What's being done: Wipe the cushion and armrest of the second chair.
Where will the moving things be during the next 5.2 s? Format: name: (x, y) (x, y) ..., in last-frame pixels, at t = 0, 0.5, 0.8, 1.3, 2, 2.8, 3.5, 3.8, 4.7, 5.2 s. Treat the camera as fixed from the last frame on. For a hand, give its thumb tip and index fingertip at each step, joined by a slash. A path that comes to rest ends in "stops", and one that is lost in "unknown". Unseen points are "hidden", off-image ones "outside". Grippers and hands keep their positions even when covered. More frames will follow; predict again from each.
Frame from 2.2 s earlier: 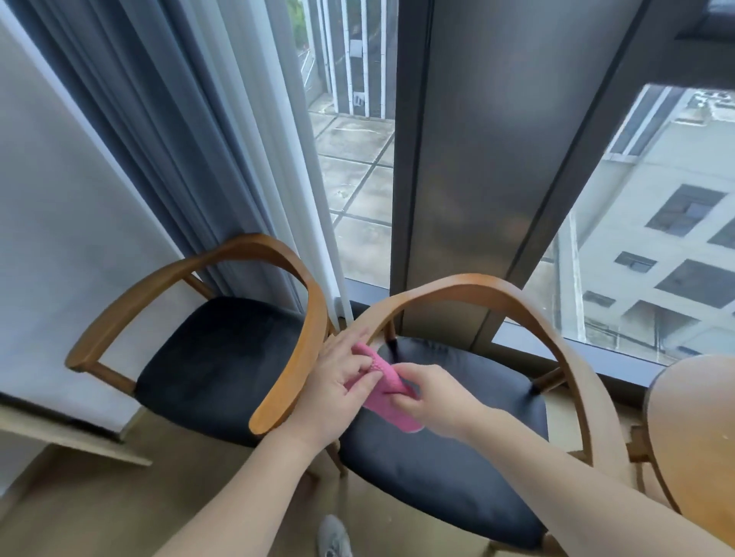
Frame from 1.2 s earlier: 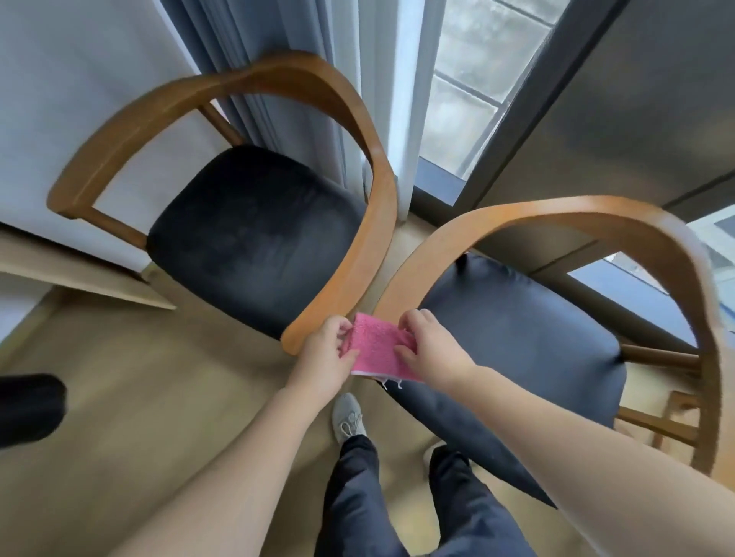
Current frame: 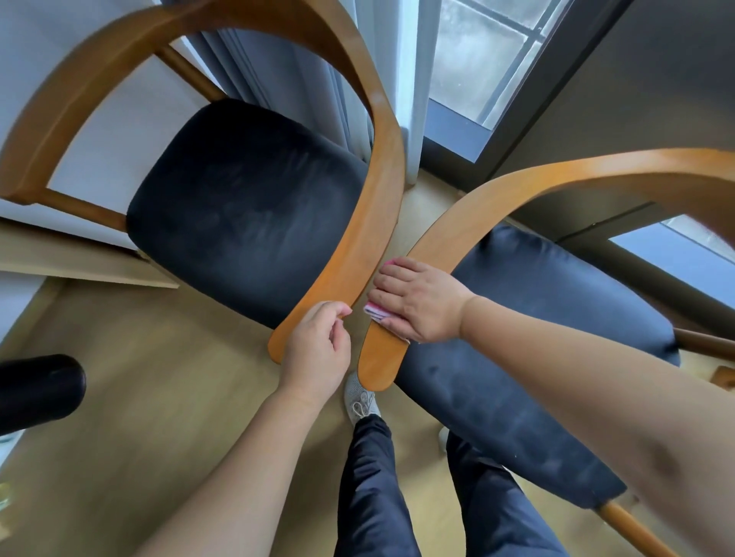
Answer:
pink cleaning cloth: (378, 311) (406, 262) (428, 236) (472, 195) (540, 172) (639, 164) (636, 163) (643, 162) outside outside
left hand: (335, 322)/(346, 310) (372, 291)/(383, 282) (402, 278)/(410, 267) (451, 252)/(437, 223) (454, 252)/(445, 225) (463, 251)/(451, 222) (591, 203)/(607, 151) (588, 215)/(618, 155) (578, 220)/(620, 155) (578, 226)/(617, 157)
right hand: (382, 314)/(374, 290) (411, 260)/(405, 244) (431, 234)/(428, 222) (475, 194)/(476, 183) (542, 178)/(546, 160) (638, 186)/(653, 147) (635, 181)/(649, 142) (644, 177)/(655, 140) outside outside

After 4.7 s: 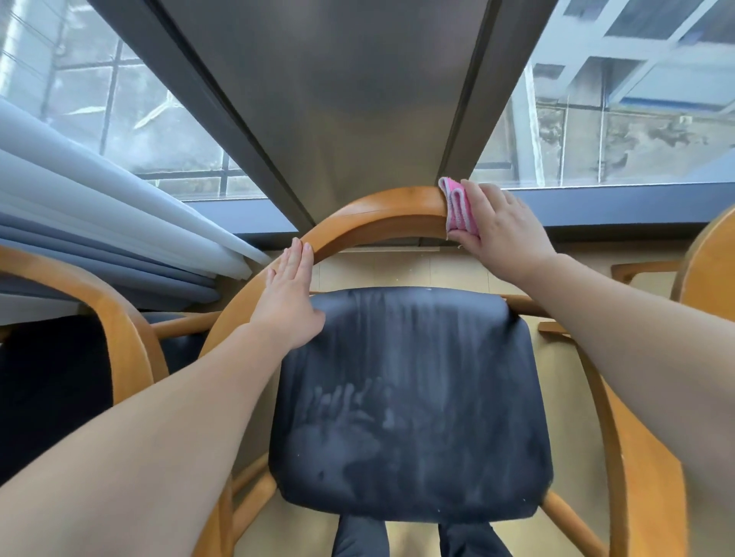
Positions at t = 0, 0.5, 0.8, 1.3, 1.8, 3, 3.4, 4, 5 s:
pink cleaning cloth: (458, 209) (506, 234) (533, 256) (577, 302) (576, 299) (642, 436) (643, 500) (641, 511) outside
left hand: (314, 304)/(304, 237) (314, 310)/(304, 239) (315, 308)/(303, 239) (312, 308)/(302, 240) (396, 272)/(412, 229) (514, 313)/(568, 268) (513, 315)/(568, 269) (578, 464)/(653, 441) (495, 451)/(536, 408)
right hand: (452, 232)/(467, 184) (496, 254)/(521, 220) (522, 275)/(551, 250) (562, 321)/(610, 292) (562, 318)/(602, 285) (610, 444)/(676, 428) (604, 511)/(677, 507) (603, 520)/(678, 520) outside

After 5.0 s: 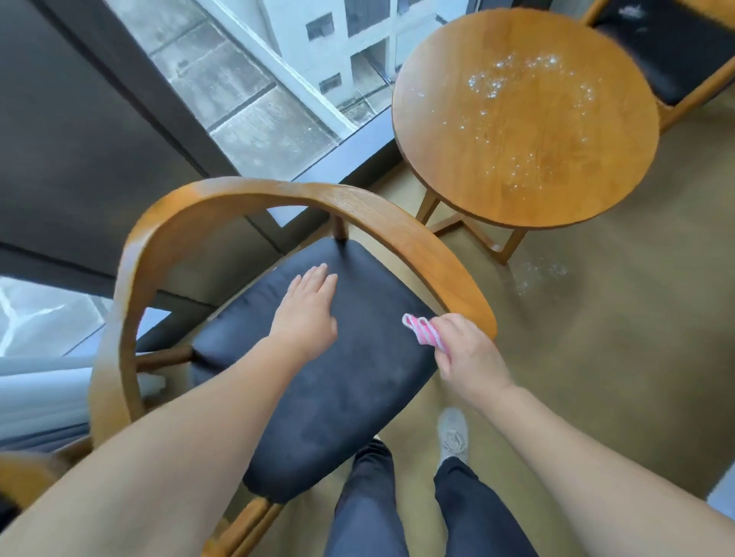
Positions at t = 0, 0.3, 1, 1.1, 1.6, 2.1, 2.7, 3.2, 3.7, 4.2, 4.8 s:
pink cleaning cloth: (425, 331) (365, 331) (212, 282) (181, 268) (142, 280) (221, 202) (235, 202) (151, 269) (259, 201) (139, 296) (177, 366)
left hand: (325, 310)/(331, 267) (236, 384)/(221, 341) (135, 387)/(96, 362) (134, 389)/(97, 362) (130, 390)/(104, 362) (131, 397)/(108, 369) (132, 396)/(108, 369) (132, 394)/(106, 367) (130, 396)/(105, 367) (124, 396)/(107, 370) (122, 395)/(124, 382)
right hand: (445, 350)/(431, 333) (393, 337)/(375, 321) (224, 287)/(228, 293) (186, 274)/(190, 279) (125, 309)/(149, 276) (193, 221)/(229, 205) (203, 216)/(236, 201) (129, 294)/(151, 262) (224, 207)/(260, 195) (113, 319)/(130, 297) (177, 357)/(161, 353)

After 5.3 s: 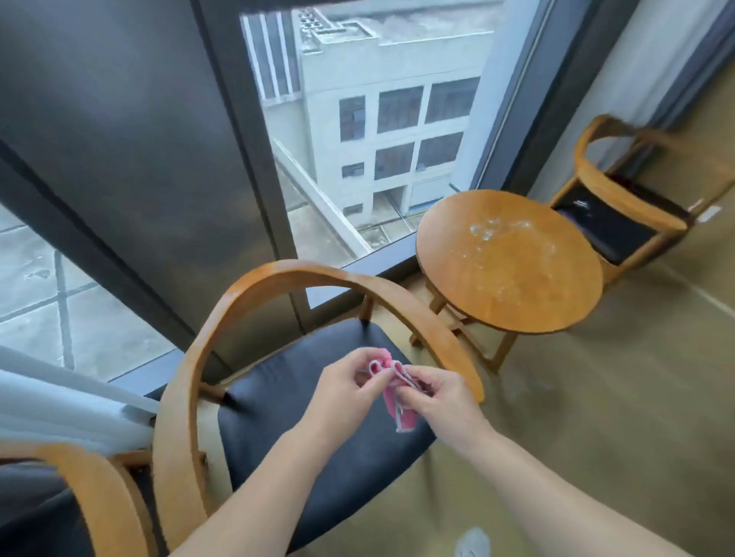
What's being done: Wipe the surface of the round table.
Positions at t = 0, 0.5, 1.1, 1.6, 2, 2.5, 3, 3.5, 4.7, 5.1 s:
pink cleaning cloth: (399, 390) (644, 371) outside (711, 219) (680, 193) (680, 211) (681, 227) (588, 238) (540, 225) (540, 234)
left hand: (396, 371)/(398, 358) (605, 372)/(618, 361) outside (686, 202)/(694, 204) (656, 182)/(658, 184) (676, 212)/(670, 215) (677, 242)/(678, 236) (596, 253)/(581, 248) (539, 307)/(519, 310) (538, 308)/(519, 309)
right hand: (393, 383)/(383, 382) (674, 347)/(654, 356) outside/(733, 287) (721, 211)/(712, 210) (684, 180)/(670, 180) (685, 198)/(675, 201) (679, 214)/(668, 212) (590, 220)/(574, 223) (527, 233)/(516, 220) (530, 246)/(513, 236)

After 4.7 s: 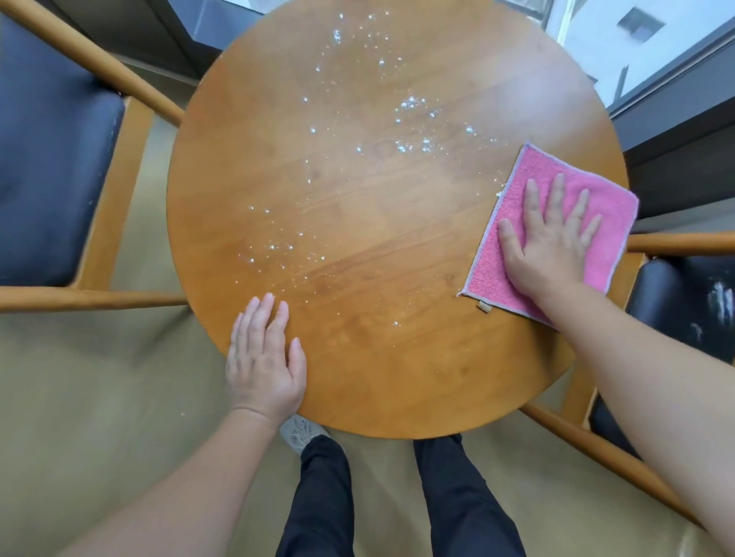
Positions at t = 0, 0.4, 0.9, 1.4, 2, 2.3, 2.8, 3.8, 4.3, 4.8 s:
pink cleaning cloth: (551, 235) (515, 247) (423, 356) (380, 379) (422, 263) (437, 186) (376, 243) (276, 336) (259, 210) (319, 224)
left hand: (292, 334)/(277, 303) (292, 334)/(277, 302) (291, 334)/(278, 302) (255, 338)/(255, 300) (239, 337)/(223, 297) (239, 336)/(224, 296) (239, 336)/(223, 297) (145, 377)/(135, 337) (149, 353)/(135, 318) (151, 348)/(138, 312)
right hand: (503, 221)/(531, 182) (461, 246)/(475, 200) (375, 358)/(379, 315) (328, 419)/(337, 363) (365, 260)/(386, 210) (383, 179)/(409, 134) (321, 252)/(330, 200) (227, 358)/(224, 315) (204, 225)/(200, 178) (265, 232)/(270, 181)

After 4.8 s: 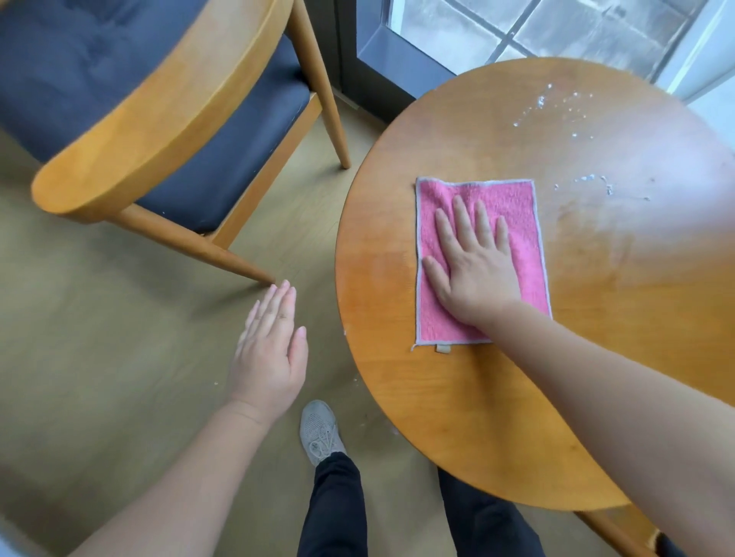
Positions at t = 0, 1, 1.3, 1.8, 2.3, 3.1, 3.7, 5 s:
pink cleaning cloth: (480, 261) (415, 175) (478, 157) (469, 135) (448, 131) (609, 230) (563, 137) (684, 262)
left hand: (300, 324)/(291, 285) (334, 276)/(324, 243) (409, 242)/(397, 211) (411, 242)/(397, 208) (410, 244)/(398, 210) (410, 240)/(401, 205) (463, 223)/(446, 190) (490, 227)/(493, 192)
right hand: (428, 252)/(443, 207) (355, 168)/(360, 134) (432, 145)/(438, 106) (416, 125)/(426, 86) (399, 106)/(411, 99) (565, 210)/(586, 170) (518, 123)/(527, 86) (651, 231)/(685, 199)

